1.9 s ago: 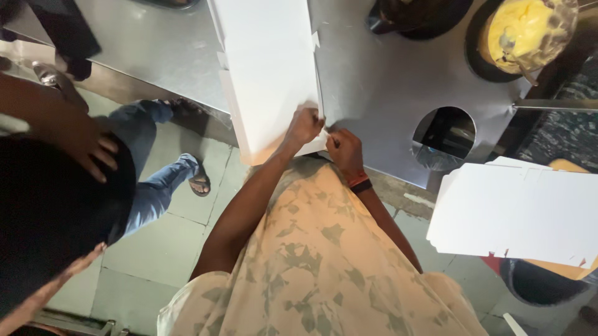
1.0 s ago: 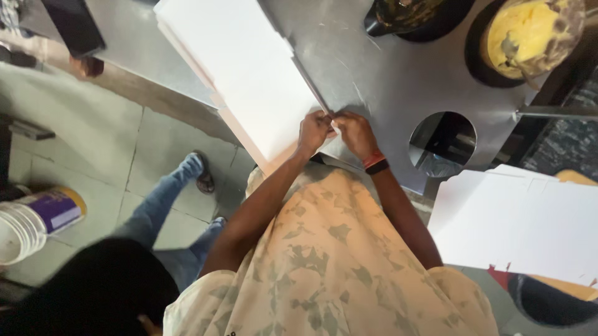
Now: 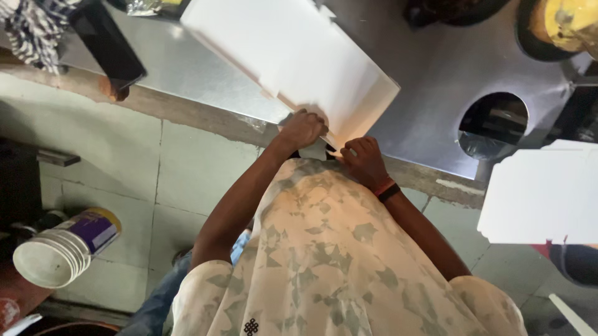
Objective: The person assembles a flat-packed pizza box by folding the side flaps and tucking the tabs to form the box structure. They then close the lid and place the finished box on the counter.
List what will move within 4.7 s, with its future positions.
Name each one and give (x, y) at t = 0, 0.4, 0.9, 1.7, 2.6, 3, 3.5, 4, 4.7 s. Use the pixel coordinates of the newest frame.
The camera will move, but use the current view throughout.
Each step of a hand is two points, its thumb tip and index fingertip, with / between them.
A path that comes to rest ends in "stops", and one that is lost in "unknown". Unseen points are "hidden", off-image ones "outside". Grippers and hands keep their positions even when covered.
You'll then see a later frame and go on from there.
white and red cardboard pizza box: (292, 61) (285, 62) (280, 60) (294, 66) (290, 48) (293, 49) (294, 56) (305, 46) (306, 46)
left hand: (322, 126)/(322, 134) (319, 131)/(324, 130) (323, 133)/(325, 133) (294, 134)/(296, 136) (316, 90)/(314, 93) (324, 83)/(324, 84) (328, 85)/(331, 86) stops
right hand: (338, 158)/(342, 152) (347, 147)/(350, 148) (338, 141)/(341, 142) (345, 137)/(357, 130) (339, 51)/(345, 53) (337, 65)/(340, 66) (333, 77)/(336, 81) (354, 62)/(350, 69) (344, 71)/(344, 75)

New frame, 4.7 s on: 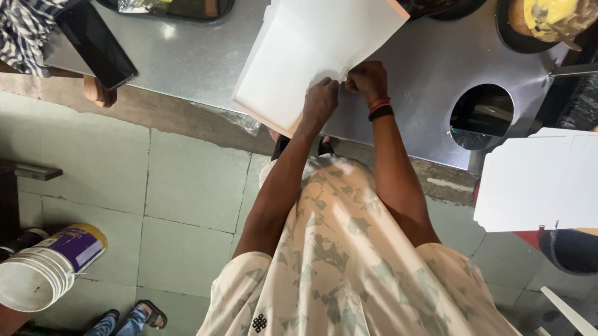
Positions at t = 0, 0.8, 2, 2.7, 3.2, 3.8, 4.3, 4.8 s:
white and red cardboard pizza box: (310, 49) (325, 74) (342, 94) (344, 94) (346, 92) (343, 100) (341, 100) (340, 88)
left hand: (336, 85)/(336, 88) (268, 98)/(262, 90) (280, 94)/(284, 97) (280, 90)/(276, 87) (280, 90)/(276, 85) (281, 89)/(279, 86) (281, 93)/(281, 90) (280, 91)/(276, 81)
right hand: (348, 73)/(348, 77) (333, 91)/(335, 88) (292, 100)/(295, 100) (290, 96)/(293, 95) (289, 98)/(293, 95) (290, 96)/(292, 95) (287, 94)/(291, 86) (279, 91)/(288, 83)

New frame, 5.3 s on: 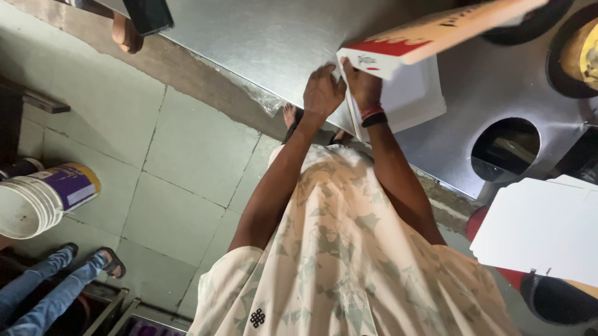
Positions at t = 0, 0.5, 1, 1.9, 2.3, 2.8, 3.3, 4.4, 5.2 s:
white and red cardboard pizza box: (406, 65) (435, 67) (435, 89) (450, 80) (441, 93) (438, 103) (428, 99) (422, 103) (421, 111)
left hand: (342, 77)/(335, 64) (375, 81)/(371, 68) (372, 77)/(375, 64) (373, 78)/(369, 59) (374, 79)/(371, 57) (370, 82)/(368, 58) (372, 89)/(370, 70) (371, 85)/(366, 86) (367, 81)/(362, 85)
right hand: (342, 58)/(350, 54) (385, 52)/(391, 47) (383, 67)/(386, 62) (375, 73)/(377, 69) (375, 76)/(379, 74) (376, 79)/(378, 77) (380, 78)/(382, 74) (373, 83)/(380, 80) (373, 89)/(381, 86)

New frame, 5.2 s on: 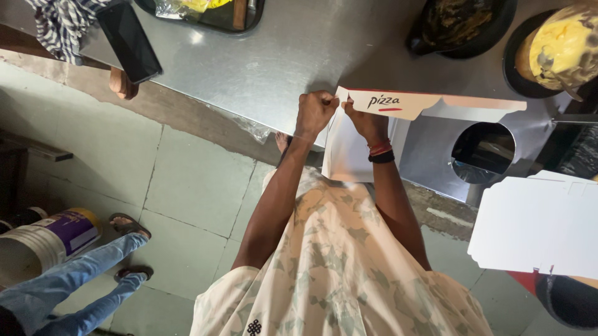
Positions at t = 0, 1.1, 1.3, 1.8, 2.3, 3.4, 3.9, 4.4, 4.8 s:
white and red cardboard pizza box: (391, 119) (408, 97) (410, 96) (390, 92) (357, 103) (341, 113) (333, 131) (331, 129) (345, 131)
left hand: (337, 98)/(333, 102) (352, 101)/(348, 84) (355, 99)/(347, 81) (337, 95)/(322, 74) (304, 97)/(299, 70) (282, 103)/(287, 87) (297, 113)/(290, 103) (295, 112)/(286, 99) (303, 129)/(298, 114)
right hand: (344, 105)/(351, 102) (357, 94)/(366, 98) (357, 93)/(365, 93) (340, 112)/(340, 92) (422, 127)/(427, 110) (378, 97)/(378, 75) (365, 110)/(364, 97) (367, 105)/(369, 92) (379, 101)/(378, 88)

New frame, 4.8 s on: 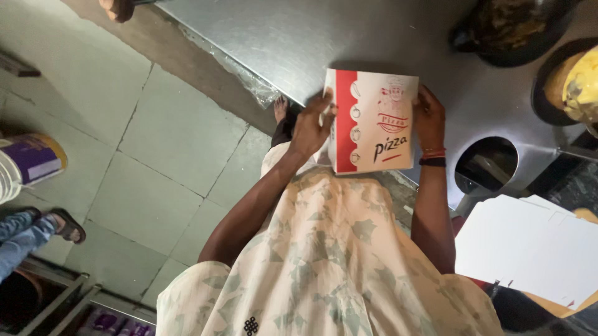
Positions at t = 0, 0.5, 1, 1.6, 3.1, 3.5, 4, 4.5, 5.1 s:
left hand: (331, 109)/(329, 91) (342, 116)/(335, 90) (346, 117)/(341, 87) (339, 112)/(336, 89) (322, 107)/(324, 90) (320, 107)/(322, 87) (319, 110)/(321, 87) (317, 108)/(321, 85) (322, 106)/(324, 90)
right hand: (414, 98)/(416, 83) (413, 99)/(414, 85) (414, 98)/(416, 83) (407, 100)/(416, 82) (403, 104)/(415, 83) (402, 105)/(414, 82) (371, 130)/(395, 86) (344, 152)/(322, 130) (334, 152)/(321, 129)

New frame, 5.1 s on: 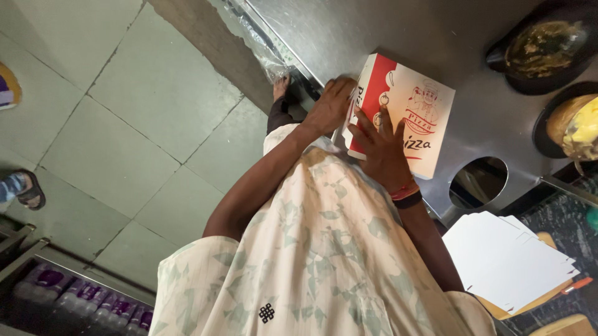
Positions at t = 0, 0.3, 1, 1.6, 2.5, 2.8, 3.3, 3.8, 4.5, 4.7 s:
white and red cardboard pizza box: (401, 116) (402, 117) (406, 118) (408, 114) (417, 112) (416, 111) (420, 111) (417, 108) (424, 106) (436, 104)
left hand: (350, 99)/(356, 83) (345, 99)/(352, 87) (362, 115)/(355, 105) (374, 107)/(360, 105) (392, 104)/(379, 102) (392, 112)/(376, 102) (387, 110)/(377, 113) (384, 113)/(376, 106) (380, 145)/(382, 108) (387, 138)/(387, 107)
right hand: (357, 150)/(351, 124) (383, 160)/(417, 118) (440, 137)/(448, 120) (444, 137)/(440, 130) (442, 136)/(439, 133) (440, 136)/(439, 131) (444, 139)/(442, 133) (433, 141)/(432, 142) (423, 163)/(440, 140) (431, 160)/(451, 142)

